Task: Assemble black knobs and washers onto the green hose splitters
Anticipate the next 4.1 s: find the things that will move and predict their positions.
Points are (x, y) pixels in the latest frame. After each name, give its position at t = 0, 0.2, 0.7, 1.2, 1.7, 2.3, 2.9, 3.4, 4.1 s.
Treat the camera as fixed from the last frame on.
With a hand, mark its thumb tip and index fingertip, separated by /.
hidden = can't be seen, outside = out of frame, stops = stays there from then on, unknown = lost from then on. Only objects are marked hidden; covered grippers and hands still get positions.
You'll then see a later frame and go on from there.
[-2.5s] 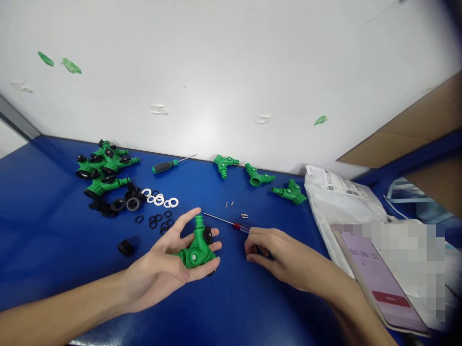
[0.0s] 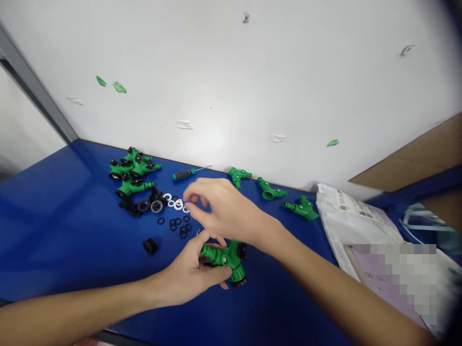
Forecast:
green hose splitter: (230, 258) (228, 257) (222, 260) (229, 251) (226, 258) (223, 263) (222, 262) (223, 264) (225, 266)
black knob: hidden hidden hidden (236, 233) (230, 253) (228, 257) (229, 256) (231, 259) (234, 265)
left hand: (241, 271)/(226, 248) (241, 275)/(225, 246) (238, 274)/(229, 242) (234, 256)/(221, 247) (233, 268)/(226, 259) (231, 276)/(225, 267) (231, 273)/(225, 263) (231, 278)/(225, 267) (233, 283)/(229, 268)
right hand: (191, 205)/(187, 208) (151, 200)/(150, 203) (134, 206)/(132, 211) (242, 233)/(233, 226) (238, 253)/(230, 251) (240, 261)/(223, 257) (240, 262)/(224, 258) (237, 261)/(229, 266) (240, 277)/(228, 264)

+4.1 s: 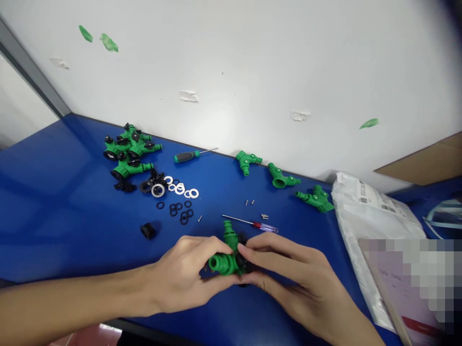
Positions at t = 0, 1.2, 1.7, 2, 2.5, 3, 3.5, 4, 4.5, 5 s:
green hose splitter: (228, 258) (223, 254) (224, 254) (230, 254) (226, 251) (225, 249) (236, 275) (231, 257) (228, 251) (229, 255)
black knob: (240, 259) (237, 256) (235, 254) (243, 259) (241, 250) (241, 252) (246, 270) (246, 255) (243, 251) (244, 255)
left hand: (236, 276)/(233, 260) (234, 269)/(233, 261) (233, 264)/(232, 255) (236, 267)/(234, 252) (240, 270)/(225, 258) (238, 275)/(232, 255) (249, 280)/(239, 271) (244, 266)/(231, 261) (240, 270)/(228, 264) (241, 277)/(231, 261)
right hand: (246, 273)/(233, 258) (233, 265)/(231, 261) (238, 259)/(229, 264) (249, 260)/(237, 262) (242, 252)/(238, 257) (239, 257)/(240, 267) (258, 259)/(237, 274) (251, 263)/(230, 249) (244, 256)/(235, 243) (243, 260)/(234, 243)

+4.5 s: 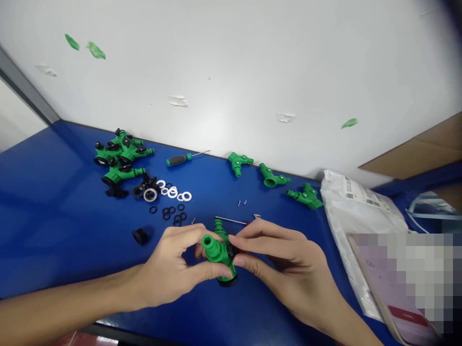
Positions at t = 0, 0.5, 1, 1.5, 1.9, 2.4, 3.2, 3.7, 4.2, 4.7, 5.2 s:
green hose splitter: (219, 252) (220, 256) (224, 275) (224, 278) (222, 256) (217, 253) (217, 251) (215, 248) (214, 246) stops
black knob: (232, 251) (233, 255) (235, 269) (237, 269) (236, 255) (253, 238) (232, 251) (230, 253) (229, 249) stops
left hand: (231, 270)/(220, 264) (232, 276)/(222, 261) (234, 287)/(228, 276) (236, 285)/(224, 280) (231, 268)/(223, 265) (232, 268)/(222, 256) (235, 277)/(226, 253) (226, 271)/(233, 250) (222, 265)/(226, 248) (220, 264)/(226, 251) (222, 267)/(230, 250)
right hand: (233, 255)/(223, 244) (233, 260)/(222, 243) (243, 275)/(234, 283) (251, 262)/(232, 293) (244, 255)/(232, 257) (256, 231)/(249, 229) (236, 252)/(231, 256) (231, 251)/(223, 258) (230, 248)/(223, 251) (227, 248)/(226, 265) (231, 253)/(229, 267)

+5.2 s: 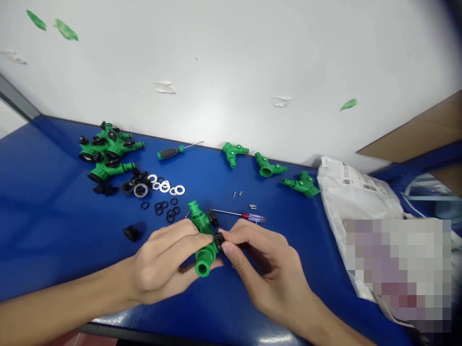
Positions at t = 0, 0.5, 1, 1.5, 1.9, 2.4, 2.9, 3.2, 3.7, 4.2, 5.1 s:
green hose splitter: (204, 238) (206, 238) (207, 242) (209, 246) (211, 257) (208, 251) (208, 252) (208, 252) (208, 247) (211, 255) (208, 248)
left hand: (215, 260)/(222, 243) (214, 258)/(230, 245) (220, 260)/(219, 243) (219, 257)/(207, 251) (223, 268)/(203, 258) (225, 266)/(207, 257) (223, 269)/(213, 258) (219, 268)/(214, 258) (218, 264)/(212, 254) (223, 273)/(209, 264) (224, 265)/(216, 252)
right hand: (224, 246)/(222, 260) (221, 251)/(221, 262) (224, 247)/(225, 252) (223, 244)/(224, 251) (223, 250)/(222, 256) (221, 247)/(221, 257) (217, 255)/(224, 267) (217, 254)/(221, 266) (218, 250)/(220, 259) (224, 252)/(218, 260) (227, 248)/(220, 244)

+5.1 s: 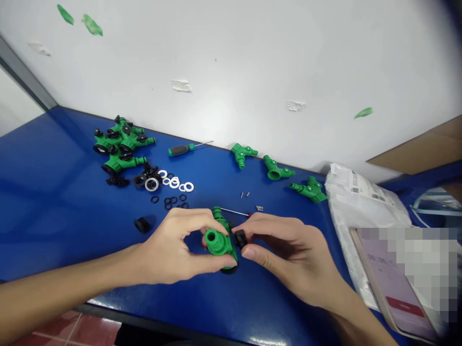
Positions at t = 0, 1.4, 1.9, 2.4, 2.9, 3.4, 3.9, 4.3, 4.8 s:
green hose splitter: (220, 243) (215, 239) (214, 234) (218, 240) (218, 233) (217, 238) (218, 245) (214, 237) (227, 228)
black knob: (240, 239) (232, 244) (228, 238) (232, 242) (229, 224) (229, 233) (230, 241) (227, 237) (227, 218)
left hand: (235, 260)/(229, 247) (208, 253)/(232, 247) (214, 246)/(228, 242) (229, 258)/(226, 245) (231, 249)/(219, 230) (234, 257)/(219, 245) (235, 262)/(225, 251) (230, 250)/(224, 244) (231, 234)/(228, 221)
right hand: (240, 244)/(233, 240) (235, 251)/(222, 239) (229, 246)/(219, 241) (238, 246)/(227, 240) (233, 226)/(223, 211) (232, 239)/(226, 234) (231, 251)/(225, 250) (228, 243)/(217, 231) (272, 208)/(263, 210)

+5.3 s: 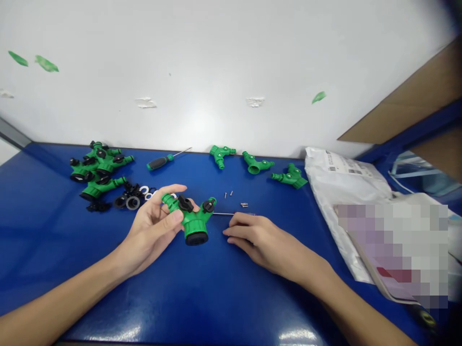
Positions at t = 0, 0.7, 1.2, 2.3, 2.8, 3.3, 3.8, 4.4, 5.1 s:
green hose splitter: (193, 218) (200, 230) (200, 230) (202, 234) (210, 253) (209, 254) (206, 251) stops
black knob: (185, 204) (191, 218) (193, 217) (197, 223) (215, 250) stops
left hand: (186, 209)/(187, 190) (189, 223)/(197, 200) (191, 222)/(198, 203) (193, 230)/(200, 212) (210, 261)/(211, 244) (214, 265)/(214, 249) (215, 264)/(220, 244) (212, 260)/(217, 245) (212, 261)/(218, 245)
right hand: (232, 236)/(224, 242) (252, 235)/(238, 242) (261, 237)/(243, 239) (251, 225)/(244, 229) (228, 249)/(223, 253) (223, 252)/(219, 258) (219, 249)/(219, 256) (226, 247)/(221, 254) (225, 249)/(219, 246)

